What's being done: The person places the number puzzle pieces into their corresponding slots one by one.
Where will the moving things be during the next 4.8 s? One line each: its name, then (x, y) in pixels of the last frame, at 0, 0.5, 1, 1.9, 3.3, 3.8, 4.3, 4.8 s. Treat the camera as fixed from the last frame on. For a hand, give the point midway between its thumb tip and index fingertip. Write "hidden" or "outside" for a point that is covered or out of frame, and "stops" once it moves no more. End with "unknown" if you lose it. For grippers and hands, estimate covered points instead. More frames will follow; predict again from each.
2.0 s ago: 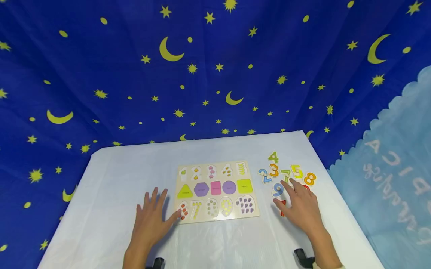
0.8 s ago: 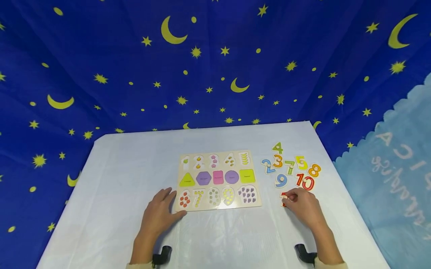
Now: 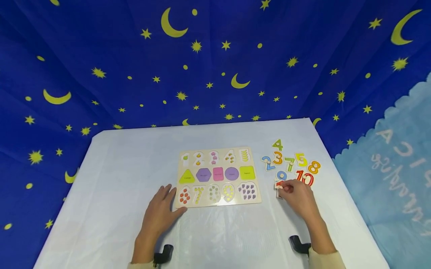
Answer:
red number 1 puzzle piece: (278, 188) (276, 189) (274, 188) (261, 179) (224, 166) (214, 164) (201, 161) (191, 160)
right hand: (280, 189) (278, 191) (275, 189) (261, 180) (224, 166) (213, 165) (200, 161) (190, 160)

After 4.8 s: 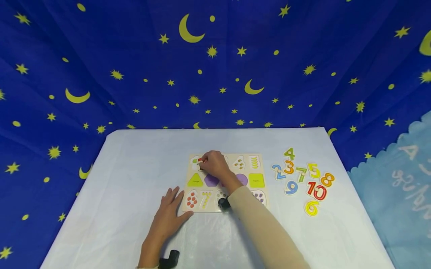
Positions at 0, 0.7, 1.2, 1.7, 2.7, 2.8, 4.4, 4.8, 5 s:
right hand: (200, 163) (192, 162) (192, 160) (197, 162) (249, 169) (254, 167) (280, 170) stops

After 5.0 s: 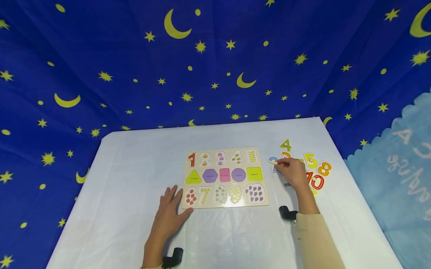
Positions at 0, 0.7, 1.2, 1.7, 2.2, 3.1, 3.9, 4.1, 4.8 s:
blue number 2 puzzle piece: (274, 164) (264, 162) (257, 161) (250, 160) (243, 159) (235, 158) (227, 158) (222, 158) (212, 159)
right hand: (275, 164) (265, 161) (258, 161) (250, 160) (244, 159) (236, 158) (227, 157) (224, 158) (212, 159)

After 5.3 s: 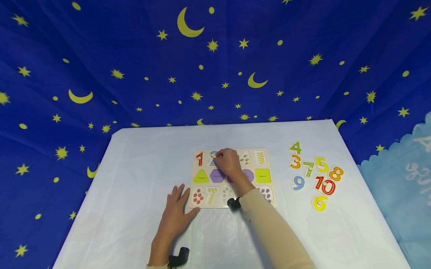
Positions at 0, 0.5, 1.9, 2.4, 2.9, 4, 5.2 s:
right hand: (213, 158) (212, 159) (229, 163) (237, 166) (251, 168) (273, 175) (299, 180)

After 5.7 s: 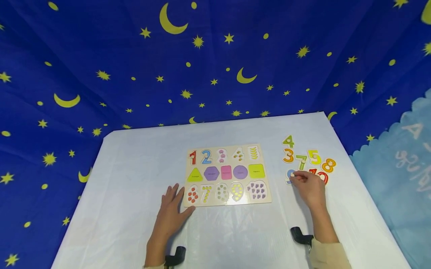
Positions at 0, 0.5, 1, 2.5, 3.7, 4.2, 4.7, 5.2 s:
blue number 9 puzzle piece: (291, 176) (287, 176) (277, 176) (250, 184) (236, 190) stops
right hand: (292, 176) (288, 175) (279, 176) (250, 184) (236, 191) (238, 189) (252, 187) (272, 189)

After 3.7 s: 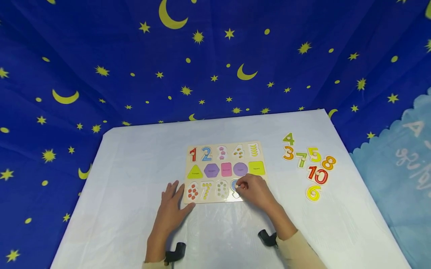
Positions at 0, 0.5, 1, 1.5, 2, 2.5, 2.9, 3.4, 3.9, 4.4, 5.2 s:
yellow number 6 puzzle piece: (313, 193) (313, 193) (313, 193) (313, 193) (313, 193) (313, 193) (313, 193) (313, 193) (311, 194) (305, 192) (286, 190)
right hand: (236, 188) (238, 187) (252, 184) (272, 186) (283, 188) (300, 191) (313, 194) (313, 194) (311, 195) (305, 193) (287, 191)

